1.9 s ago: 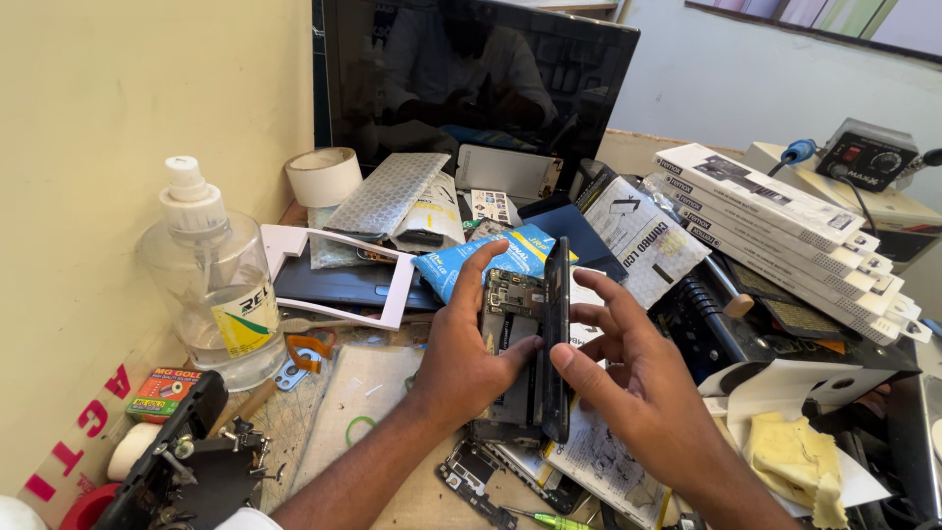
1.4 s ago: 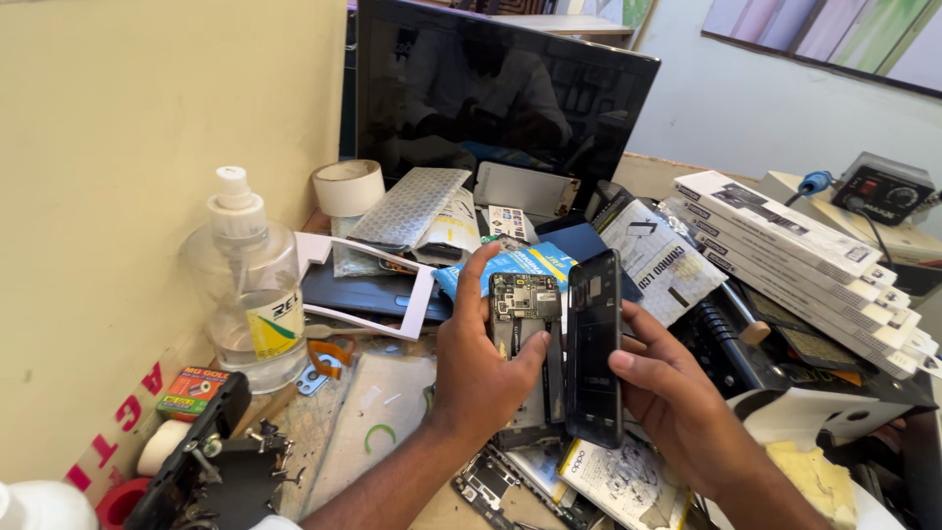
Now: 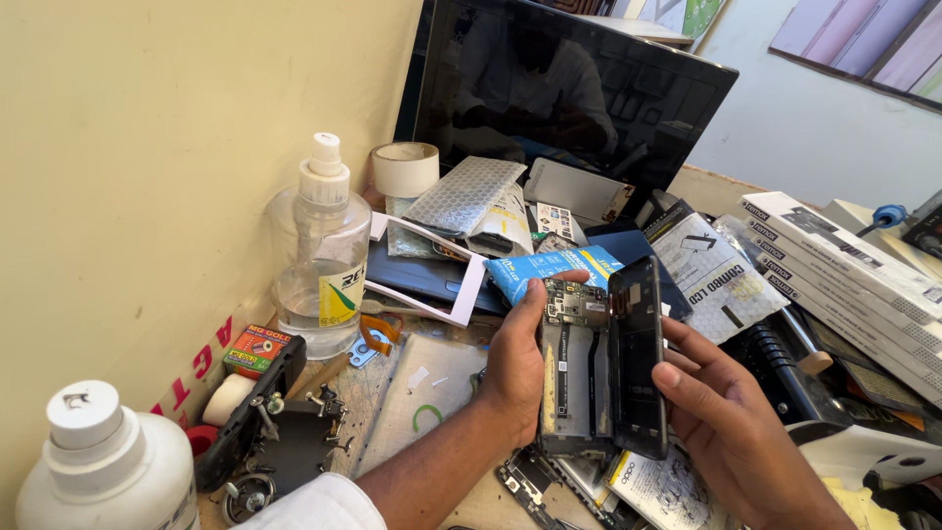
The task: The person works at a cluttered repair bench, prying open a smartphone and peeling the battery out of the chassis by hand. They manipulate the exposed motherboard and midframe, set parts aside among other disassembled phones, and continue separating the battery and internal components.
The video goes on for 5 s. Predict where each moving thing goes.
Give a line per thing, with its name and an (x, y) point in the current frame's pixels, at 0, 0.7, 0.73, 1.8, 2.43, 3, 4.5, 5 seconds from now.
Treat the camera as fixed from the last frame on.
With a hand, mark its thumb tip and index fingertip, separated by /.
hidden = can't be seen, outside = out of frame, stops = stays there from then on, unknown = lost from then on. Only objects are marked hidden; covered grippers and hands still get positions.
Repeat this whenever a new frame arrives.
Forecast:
open phone chassis with exposed motherboard: (575, 365) (569, 363) (570, 364) (580, 375) (574, 369) (560, 364) (572, 381) (576, 385)
black phone back cover: (637, 358) (632, 363) (631, 364) (594, 376) (629, 368) (639, 359) (666, 338) (666, 338)
silver phone battery with yellow edges: (662, 489) (662, 489) (662, 489) (662, 489) (662, 489) (662, 489) (678, 420) (658, 431)
left hand: (534, 280)/(589, 277) (544, 271)/(582, 271) (547, 271)/(583, 270) (590, 293)/(603, 277) (562, 279)/(591, 270) (522, 272)/(573, 262) (537, 278)/(592, 284) (574, 344)/(608, 292)
right hand: (664, 369)/(643, 326) (673, 374)/(637, 339) (670, 375)/(636, 339) (593, 405)/(600, 341) (663, 378)/(624, 333) (675, 370)/(632, 324) (660, 405)/(627, 353) (627, 400)/(618, 359)

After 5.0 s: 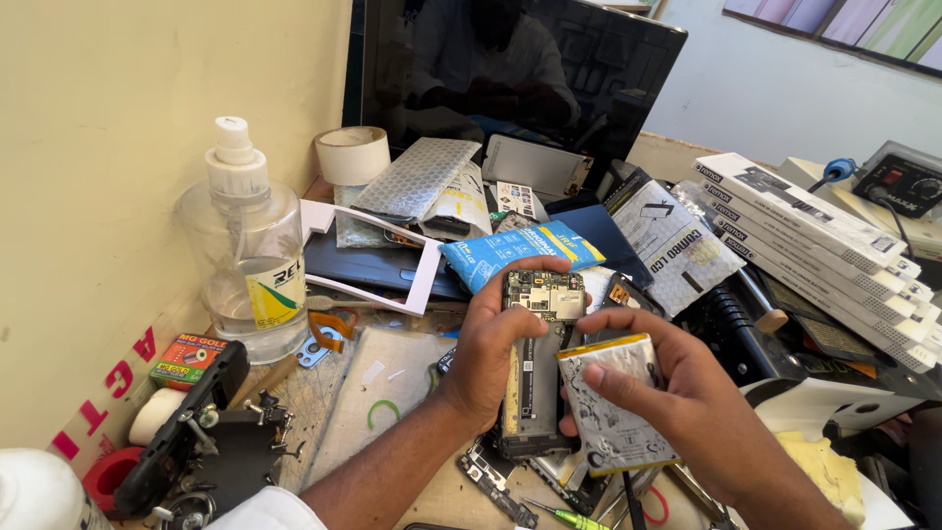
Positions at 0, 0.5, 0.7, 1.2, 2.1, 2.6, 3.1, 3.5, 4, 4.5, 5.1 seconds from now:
open phone chassis with exposed motherboard: (540, 364) (554, 390) (555, 396) (557, 412) (556, 416) (561, 419) (571, 380) (568, 382) (561, 384) (544, 367) (551, 370)
silver phone battery with yellow edges: (617, 403) (646, 383) (646, 386) (644, 388) (651, 395) (673, 403) (663, 406) (667, 407) (651, 407) (615, 338) (634, 328)
left hand: (534, 323)/(566, 267) (549, 350)/(576, 280) (551, 345)/(578, 279) (572, 338)/(578, 324) (562, 331)/(581, 305) (561, 365)/(578, 349) (573, 340)/(584, 315) (563, 346)/(578, 313) (570, 330)/(567, 305) (539, 308)/(542, 290) (532, 318)/(538, 274)
right hand: (591, 374)/(582, 333) (628, 335)/(599, 312) (630, 337)/(604, 311) (627, 342)/(610, 303) (603, 381)/(615, 331) (640, 352)/(619, 330) (627, 355)/(610, 322) (625, 359)/(608, 344) (618, 367)/(620, 328) (634, 384)/(610, 314) (624, 342)/(624, 322)

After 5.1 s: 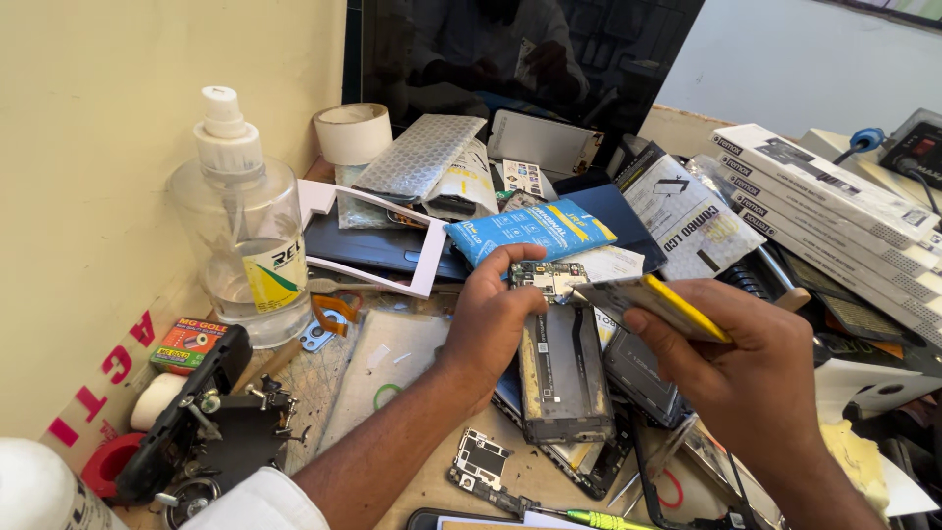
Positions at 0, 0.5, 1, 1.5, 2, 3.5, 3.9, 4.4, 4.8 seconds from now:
silver phone battery with yellow edges: (649, 306) (650, 306) (648, 327) (623, 357) (605, 382) (629, 366) (615, 374) (611, 368) (636, 364)
left hand: (541, 299)/(547, 254) (544, 301)/(551, 259) (555, 296)/(552, 253) (549, 288)/(547, 243) (547, 294)/(548, 244) (564, 293)/(558, 250) (554, 292)/(550, 247) (547, 293)/(542, 254) (557, 301)/(550, 267)
right hand: (637, 322)/(637, 301) (636, 322)/(642, 304) (625, 332)/(638, 304) (626, 388)/(611, 328) (615, 424)/(589, 358) (618, 393)/(617, 337) (621, 417)/(595, 352) (618, 420)/(581, 328) (608, 369)/(595, 311)

